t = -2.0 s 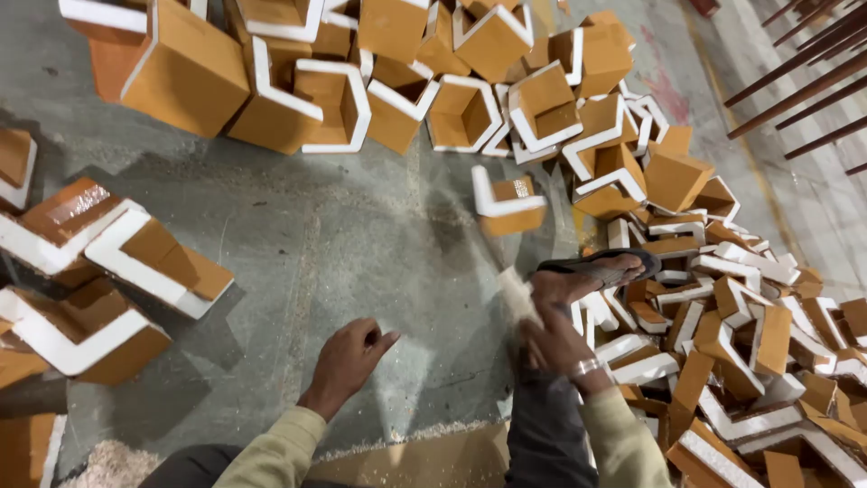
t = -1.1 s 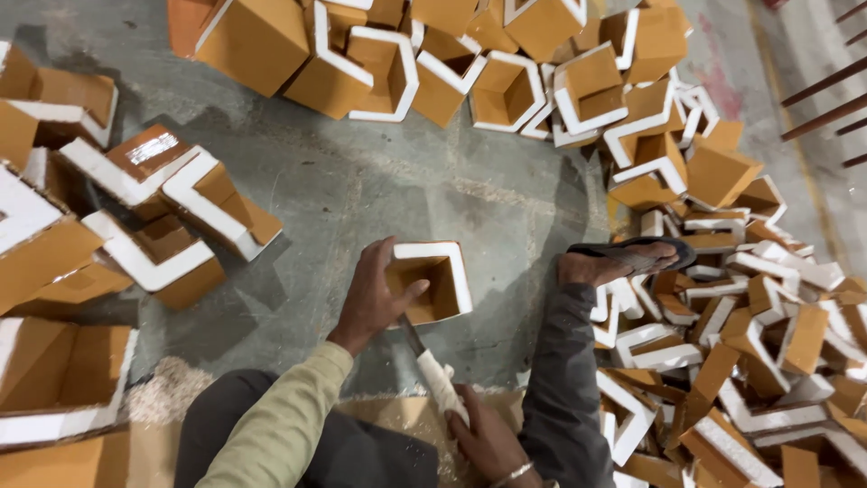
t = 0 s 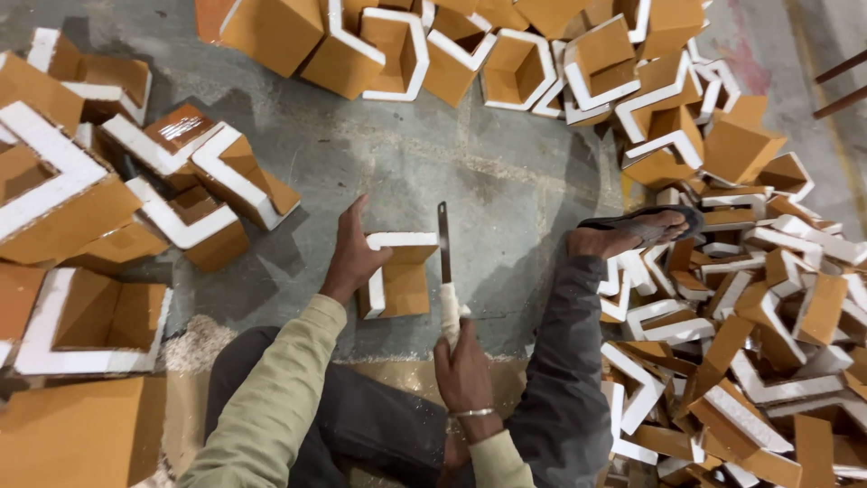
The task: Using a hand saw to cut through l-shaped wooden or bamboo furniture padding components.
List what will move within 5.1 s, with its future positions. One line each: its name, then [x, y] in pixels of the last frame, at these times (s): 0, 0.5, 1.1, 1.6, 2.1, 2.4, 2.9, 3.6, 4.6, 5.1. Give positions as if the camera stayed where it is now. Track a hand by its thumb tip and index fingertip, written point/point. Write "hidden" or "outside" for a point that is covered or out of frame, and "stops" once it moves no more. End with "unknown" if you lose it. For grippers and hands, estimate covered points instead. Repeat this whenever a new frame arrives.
hand saw with white wrapped handle: [447, 287] [425, 288] [420, 291] [415, 262] [423, 297] [410, 252] [409, 255] [415, 309] [410, 305] [411, 316]
left hand: [389, 248]/[370, 197] [388, 253]/[376, 214] [393, 251]/[395, 227] [395, 246]/[392, 243] [390, 242]/[393, 241] [398, 245]/[393, 243] [399, 251]/[395, 243] [392, 250]/[393, 244] [390, 242]/[393, 240] [390, 241]/[390, 232]
right hand: [440, 339]/[461, 319] [425, 333]/[435, 330] [418, 337]/[431, 330] [417, 301]/[432, 285] [427, 342]/[441, 324] [416, 289]/[425, 285] [412, 293]/[423, 285] [420, 340]/[430, 324] [411, 341]/[422, 330] [411, 354]/[422, 346]

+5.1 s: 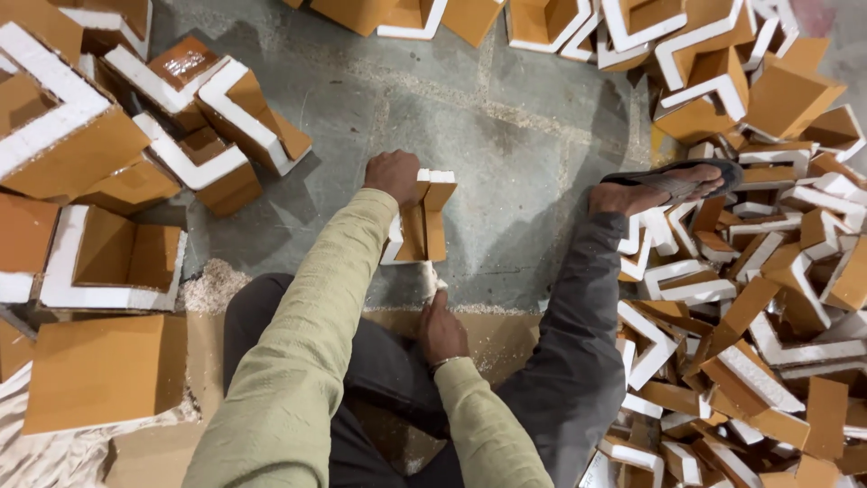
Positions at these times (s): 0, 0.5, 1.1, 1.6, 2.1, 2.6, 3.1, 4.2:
hand saw with white wrapped handle: [428, 267] [434, 276] [447, 269] [438, 235] [440, 220] [443, 240] [438, 239] [435, 238]
brown cardboard and white foam corner pad: [419, 217] [422, 205] [425, 205] [418, 173] [411, 177] [409, 170] stops
left hand: [408, 189]/[408, 179] [412, 187]/[404, 166] [439, 173]/[427, 168] [405, 207]/[401, 190] [404, 202]/[406, 189] [411, 183]/[407, 183] [412, 190]/[407, 187] [420, 193]/[416, 182]
right hand: [427, 305]/[438, 298] [434, 316]/[449, 304] [451, 316]/[466, 298] [441, 281]/[456, 269] [442, 265]/[455, 254] [445, 286]/[459, 274] [443, 280]/[458, 256] [435, 278]/[448, 265]

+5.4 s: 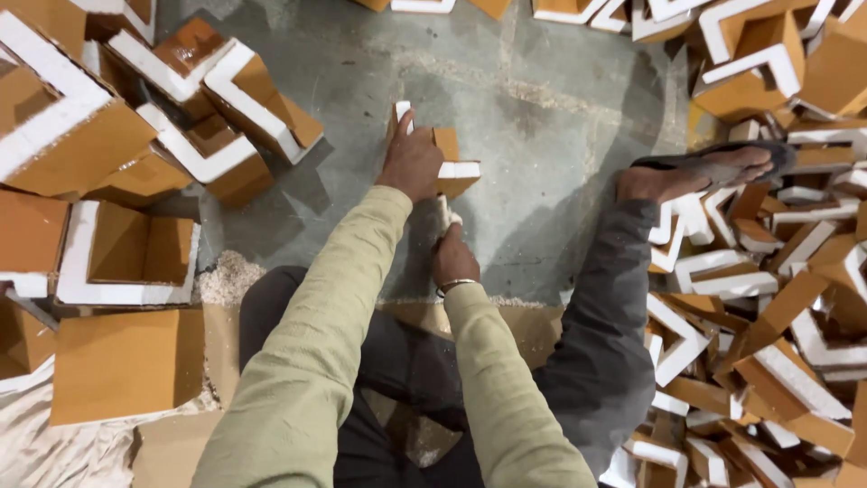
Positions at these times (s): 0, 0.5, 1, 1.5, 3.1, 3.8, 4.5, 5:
hand saw with white wrapped handle: [443, 203] [462, 284] [454, 241] [468, 313] [451, 295] [833, 115] [813, 114] [817, 136]
brown cardboard and white foam corner pad: [433, 153] [439, 204] [431, 187] [441, 167] hidden hidden hidden hidden
left hand: [432, 178]/[430, 167] [437, 215]/[428, 179] [496, 180]/[451, 162] [484, 148]/[442, 143] outside/[128, 10] [507, 219]/[486, 226] [499, 220]/[477, 234] [501, 223]/[481, 235]
right hand: [441, 237]/[449, 233] [464, 328]/[478, 318] [459, 280]/[469, 276] [470, 367]/[483, 355] [459, 361]/[466, 340] [807, 166]/[814, 158] [806, 139]/[799, 135] [797, 161]/[809, 154]

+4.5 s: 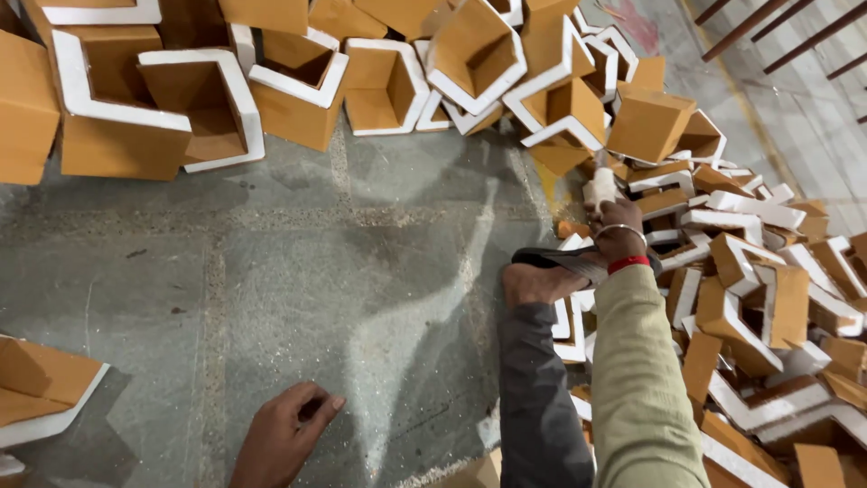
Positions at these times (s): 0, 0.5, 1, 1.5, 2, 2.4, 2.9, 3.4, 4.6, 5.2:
hand saw with white wrapped handle: [603, 179] [611, 202] [583, 169] [610, 193] [573, 170] [469, 253] [515, 194] [450, 260] [476, 420] [322, 412]
brown cardboard and white foam corner pad: [562, 144] [562, 144] [546, 129] [540, 151] [529, 121] [515, 141] [468, 146] [289, 198] [303, 396] [281, 407]
brown cardboard and white foam corner pad: hidden hidden hidden hidden [546, 99] [499, 132] [446, 137] [150, 226] stops
left hand: [339, 398]/[322, 418] [343, 400]/[328, 417] [339, 398]/[325, 418] [344, 397]/[329, 414] [343, 391]/[326, 406] [345, 389]/[330, 409] [340, 383]/[323, 403] [326, 378]/[309, 397] [275, 389]/[259, 362] [267, 389]/[263, 356]
right hand: [607, 200]/[601, 197] [605, 226]/[612, 217] [584, 192]/[583, 179] [601, 224]/[603, 217] [579, 203]/[578, 189] [537, 288]/[532, 271] [533, 224]/[528, 214] [494, 337]/[488, 305] outside outside/[357, 456]

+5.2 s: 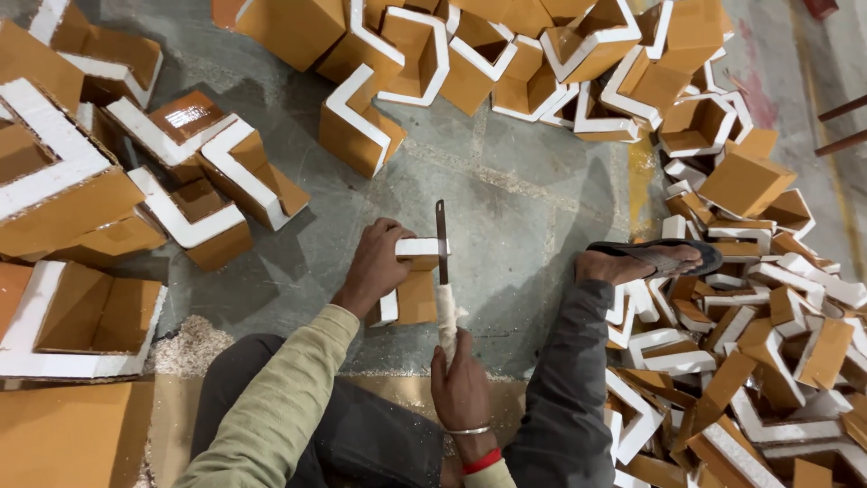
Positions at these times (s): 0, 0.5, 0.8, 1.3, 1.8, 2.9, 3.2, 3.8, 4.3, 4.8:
hand saw with white wrapped handle: [444, 289] [438, 293] [435, 296] [432, 299] [434, 305] [431, 279] [429, 283] [424, 264] stops
left hand: [407, 262]/[412, 238] [409, 259]/[413, 238] [407, 264]/[405, 245] [401, 255]/[405, 249] [400, 254]/[402, 250] [402, 253]/[404, 251] [403, 256]/[403, 254] [406, 258]/[407, 251] stops
right hand: [437, 349]/[458, 330] [431, 348]/[448, 336] [431, 350]/[444, 342] [432, 349]/[446, 334] [432, 355]/[444, 352] [429, 322]/[441, 318] [430, 327]/[442, 317] [428, 305]/[437, 301] [426, 302]/[436, 294] [424, 307]/[434, 301]

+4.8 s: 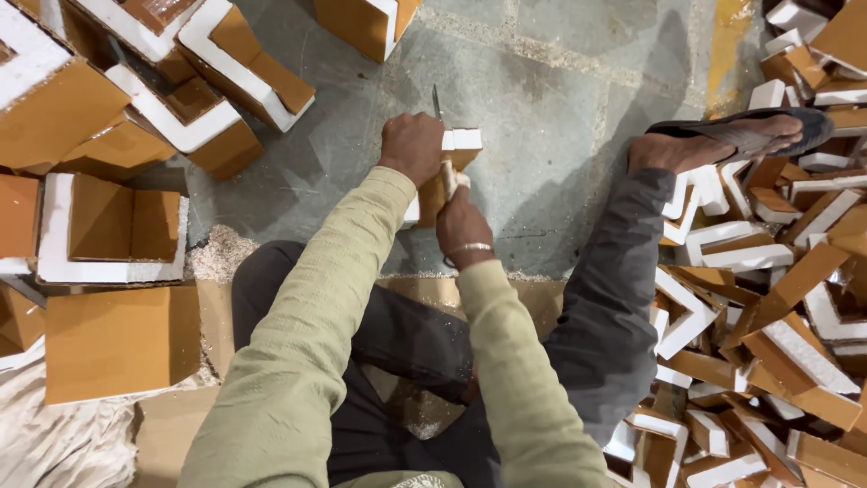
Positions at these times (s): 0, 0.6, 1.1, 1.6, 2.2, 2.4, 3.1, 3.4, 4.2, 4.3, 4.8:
hand saw with white wrapped handle: [446, 165] [443, 186] [442, 190] [452, 234] [457, 228] [458, 234] [469, 227] [467, 211] [460, 185] [457, 171] [458, 167]
brown cardboard and white foam corner pad: [436, 178] [438, 183] [438, 185] [443, 183] [443, 171] [444, 162] [441, 167] [433, 148] [428, 139] [427, 139] [432, 132]
left hand: [432, 154]/[430, 146] [434, 159]/[430, 151] [433, 159]/[436, 150] [430, 153]/[431, 142] [431, 157]/[424, 131] [431, 152]/[423, 129] [465, 149]/[463, 133] [434, 186]/[432, 184] [441, 155]/[432, 156] stops
right hand: [447, 210]/[459, 204] [450, 232]/[460, 224] [445, 232]/[457, 230] [445, 275]/[459, 268] [449, 269]/[466, 258] [452, 280]/[474, 262] [468, 281]/[486, 264] [467, 261]/[485, 245] [461, 234]/[474, 226] [459, 214]/[468, 214] [459, 211]/[472, 204]

